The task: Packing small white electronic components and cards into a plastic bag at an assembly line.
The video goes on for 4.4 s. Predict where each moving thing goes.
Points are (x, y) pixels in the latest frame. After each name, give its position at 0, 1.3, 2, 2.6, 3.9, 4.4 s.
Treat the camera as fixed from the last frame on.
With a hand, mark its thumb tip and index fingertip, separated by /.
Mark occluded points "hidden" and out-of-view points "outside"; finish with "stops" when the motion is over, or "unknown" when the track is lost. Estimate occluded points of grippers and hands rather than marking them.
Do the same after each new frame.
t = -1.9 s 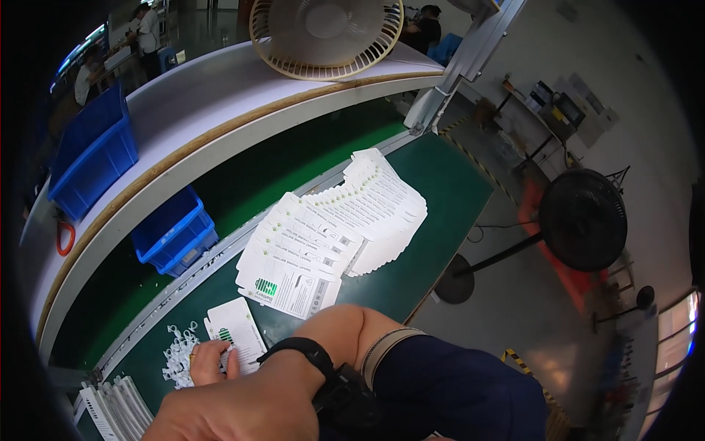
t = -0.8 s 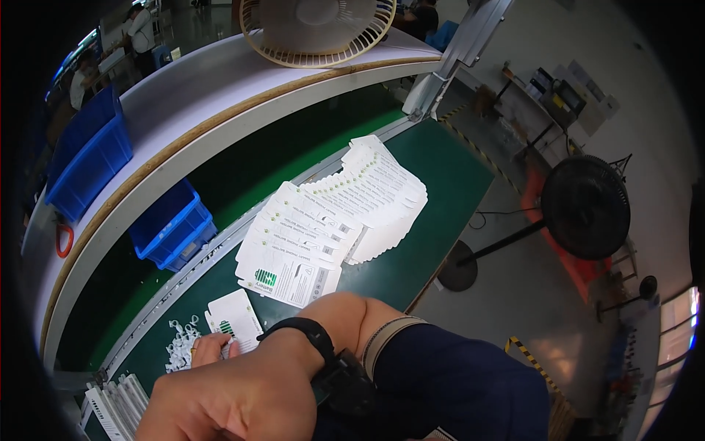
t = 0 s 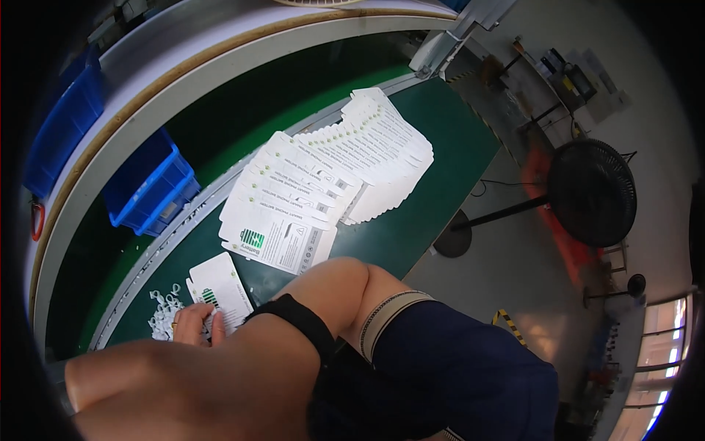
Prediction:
small white plastic hook: hidden hidden (218, 263) hidden (232, 281) (229, 288)
left hand: (213, 317)/(208, 310) (229, 302)/(223, 298) (240, 285)/(231, 282) (243, 293)/(235, 288) (231, 297)/(229, 291) (231, 297)/(225, 290)

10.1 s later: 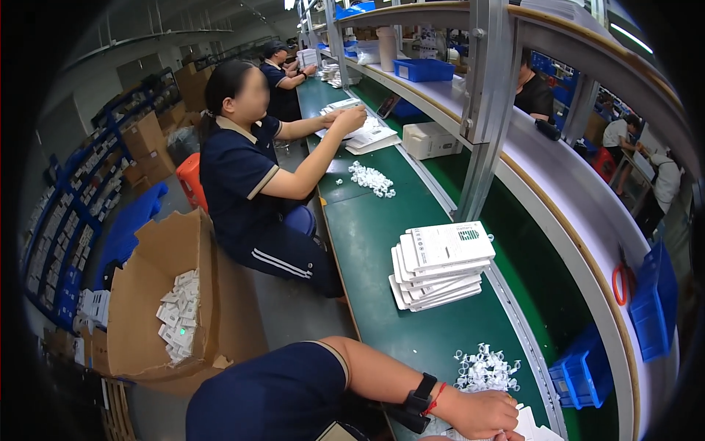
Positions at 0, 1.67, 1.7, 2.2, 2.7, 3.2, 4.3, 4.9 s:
left hand: (505, 440)/(504, 434) (494, 428)/(501, 426) stops

